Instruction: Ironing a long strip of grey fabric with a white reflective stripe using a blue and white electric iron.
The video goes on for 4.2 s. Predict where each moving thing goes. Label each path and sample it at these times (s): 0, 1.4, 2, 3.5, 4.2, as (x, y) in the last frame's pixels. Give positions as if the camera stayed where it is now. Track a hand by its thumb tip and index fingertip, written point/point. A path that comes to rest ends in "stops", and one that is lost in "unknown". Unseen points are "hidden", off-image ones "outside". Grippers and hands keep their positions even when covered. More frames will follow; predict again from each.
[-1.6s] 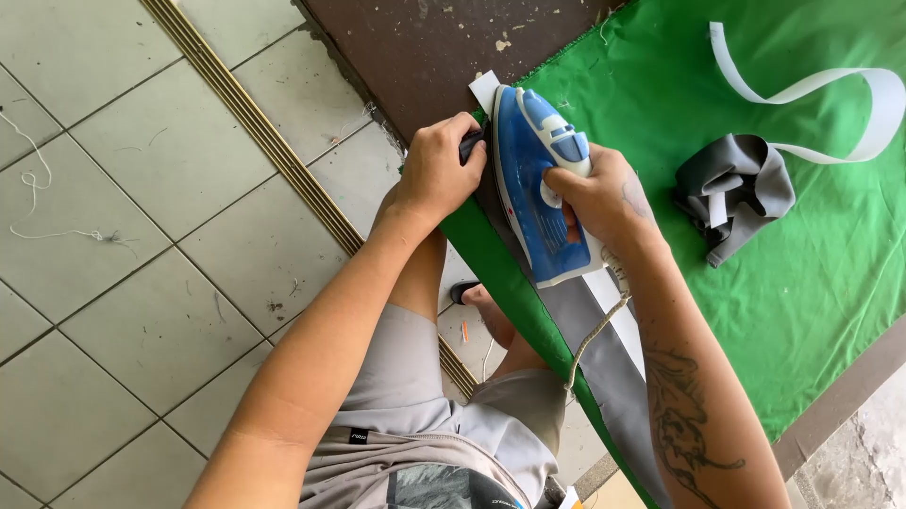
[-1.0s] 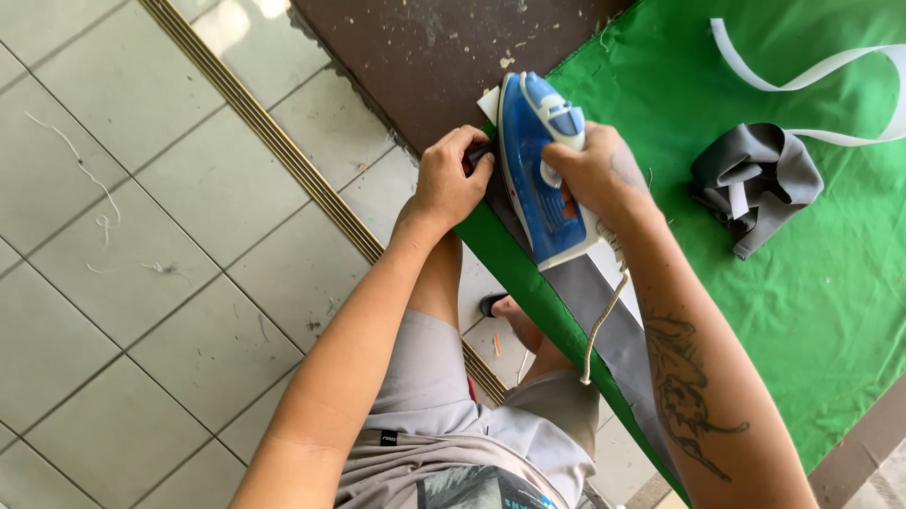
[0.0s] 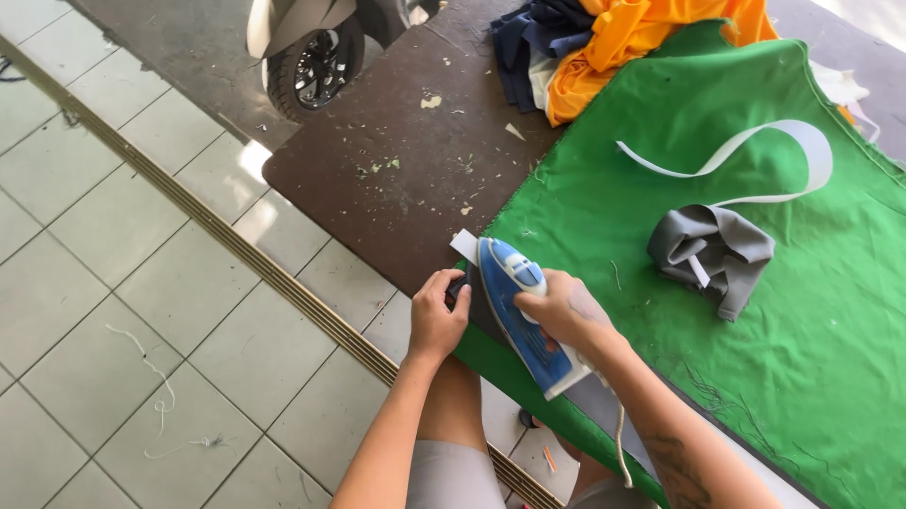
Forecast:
blue and white electric iron: (527, 315) (539, 322) (499, 279) outside outside
long grey fabric strip with white stripe: (609, 403) (618, 411) (574, 381) (650, 422) (658, 427)
left hand: (465, 286)/(464, 278) (466, 282)/(465, 274) (455, 282)/(458, 277) (513, 286)/(512, 271) (531, 310)/(524, 291)
right hand: (516, 304)/(526, 307) (536, 319)/(548, 324) (497, 272)/(507, 278) outside outside

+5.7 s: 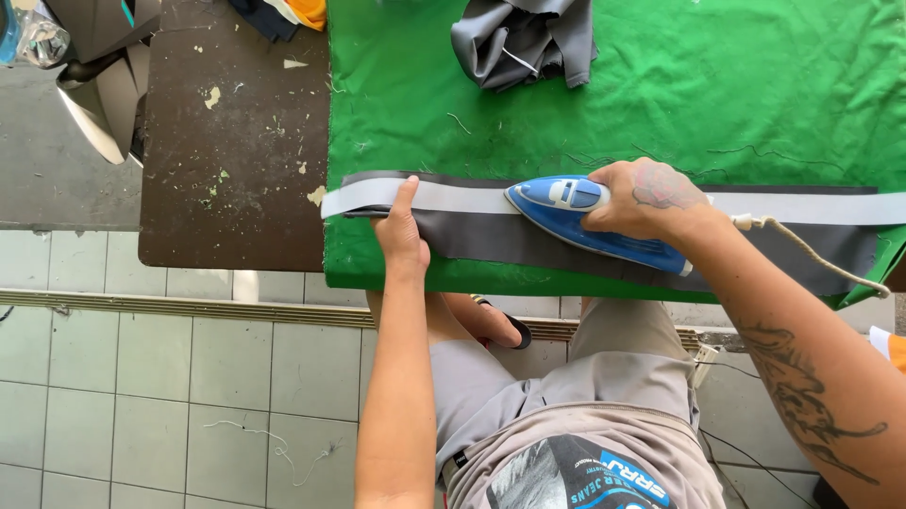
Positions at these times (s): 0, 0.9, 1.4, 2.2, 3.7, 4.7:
blue and white electric iron: (595, 219) (655, 247) (603, 223) (835, 262) (839, 230) (835, 236)
long grey fabric strip with white stripe: (595, 229) (581, 226) (585, 228) (590, 216) (571, 216) (548, 215)
left hand: (420, 179)/(403, 177) (448, 217)/(430, 190) (460, 201)/(433, 186) (436, 190)/(427, 179) (505, 212)/(504, 179) (497, 212)/(496, 185)
right hand: (575, 225)/(585, 206) (661, 255)/(657, 250) (583, 219)/(603, 210) (823, 226)/(837, 255) (848, 201)/(851, 218) (847, 220)/(856, 231)

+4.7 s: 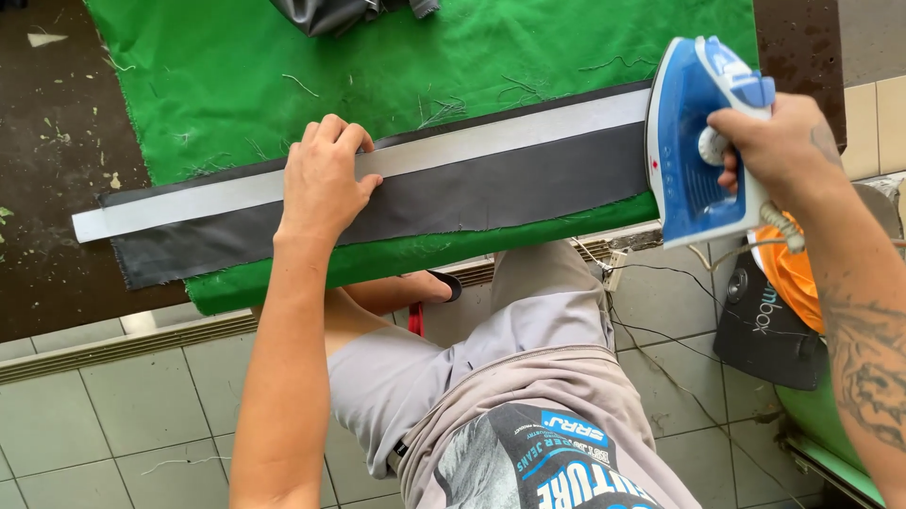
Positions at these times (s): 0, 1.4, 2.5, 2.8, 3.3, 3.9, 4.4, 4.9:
blue and white electric iron: (705, 141) (677, 157) (658, 136) (682, 102) (684, 119) (687, 126) (778, 71) (708, 122)
long grey fabric strip with white stripe: (432, 173) (402, 184) (410, 184) (415, 185) (409, 188) (388, 193) (379, 193) (361, 198)
left hand: (375, 181)/(364, 151) (359, 189)/(366, 141) (329, 205)/(319, 165) (312, 212)/(307, 174) (294, 223)/(296, 173) (232, 266)/(234, 242) (151, 297)/(143, 253) (145, 309)/(109, 267)
right hand: (714, 123)/(723, 132) (690, 169)/(687, 157) (655, 133)/(685, 141) (672, 73)/(700, 91) (685, 109)/(715, 122) (689, 127)/(710, 122) (757, 56)/(791, 60) (708, 130)/(720, 103)

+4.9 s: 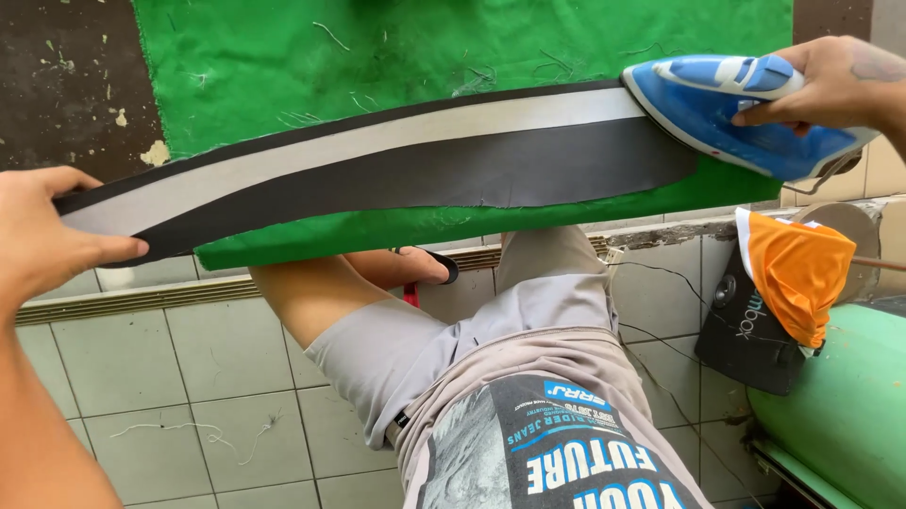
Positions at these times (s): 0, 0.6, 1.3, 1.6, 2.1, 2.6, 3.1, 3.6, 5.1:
blue and white electric iron: (736, 113) (767, 149) (739, 108) (746, 95) (788, 94) (705, 116) (640, 125) (586, 131) (667, 127)
long grey fabric strip with white stripe: (375, 158) (357, 166) (359, 159) (356, 158) (349, 158) (346, 162) (325, 161) (293, 161) (386, 152)
left hand: (142, 249)/(104, 200) (141, 256)/(112, 193) (146, 268)/(135, 210) (127, 229)/(90, 172) (130, 227)/(88, 175) (71, 202)/(10, 166) (18, 175)/outside outside (271, 155)/(251, 154)
right hand: (736, 121)/(749, 96) (756, 144)/(798, 143) (740, 103)/(766, 106) (741, 76)/(776, 83) (791, 97)/(812, 100) (718, 126)/(718, 100) (656, 135)/(637, 110) (600, 137)/(608, 133) (689, 137)/(678, 114)

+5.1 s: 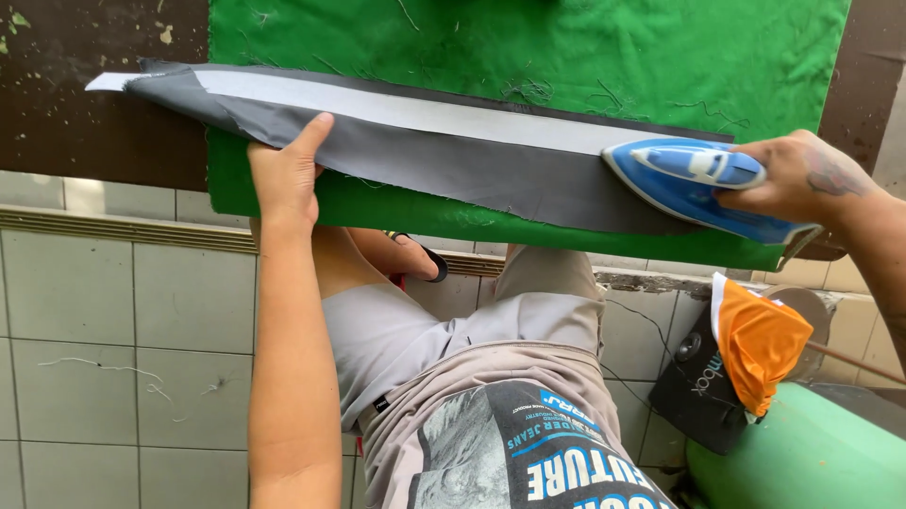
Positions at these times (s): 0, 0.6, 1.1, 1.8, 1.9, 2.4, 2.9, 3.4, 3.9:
blue and white electric iron: (701, 184) (631, 170) (536, 158) (470, 144) (464, 142) (545, 156) (666, 179) (541, 157) (449, 137)
long grey fabric strip with white stripe: (439, 141) (420, 141) (399, 138) (401, 148) (406, 150) (410, 148) (413, 147) (405, 144) (383, 142)
left hand: (328, 116)/(305, 110) (353, 117)/(340, 117) (351, 122)/(349, 127) (347, 122)/(343, 128) (347, 123)/(341, 130) (345, 129)/(338, 124) (345, 128)/(338, 126) (344, 127)/(343, 125) (299, 117)/(274, 106)
right hand: (721, 198)/(713, 174) (650, 176)/(648, 172) (552, 160)/(567, 159) (481, 144)/(499, 139) (471, 141)/(488, 137) (560, 156)/(579, 156) (680, 188)/(685, 178) (553, 160)/(575, 161) (457, 139)/(477, 138)

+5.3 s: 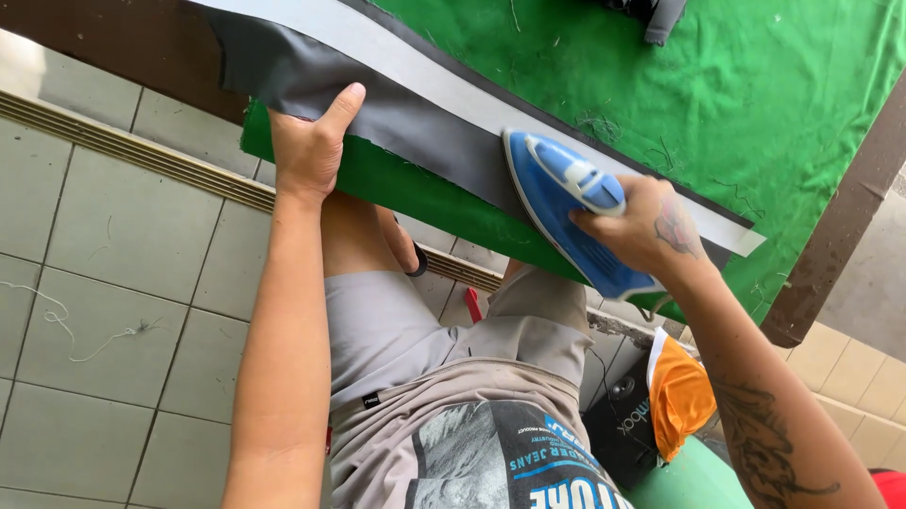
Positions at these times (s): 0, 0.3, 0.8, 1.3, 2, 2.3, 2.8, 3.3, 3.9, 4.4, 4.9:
blue and white electric iron: (578, 212) (524, 154) (524, 127) (573, 224) (685, 243) (647, 224) (599, 198) (593, 195) (599, 196) (655, 189) (778, 267)
long grey fabric strip with white stripe: (467, 130) (463, 125) (500, 143) (502, 151) (518, 166) (516, 163) (496, 155) (522, 153) (492, 142) (470, 145) (448, 165)
left hand: (357, 84)/(329, 62) (359, 84)/(333, 59) (365, 96)/(356, 90) (426, 93)/(375, 62) (447, 111)/(380, 140) (448, 108)/(379, 139) (425, 103)/(374, 135) (425, 54)/(417, 42) (266, 8)/outside (340, 36)/(299, 69) (282, 131)/(264, 160)
right hand: (575, 215)/(592, 220) (508, 157)/(540, 166) (492, 112)/(532, 136) (558, 234)/(584, 239) (695, 259)/(693, 238) (661, 241)/(651, 222) (605, 211)/(608, 209) (596, 207)/(605, 206) (605, 203)/(606, 201) (668, 220)/(689, 223) (800, 307)/(815, 312)

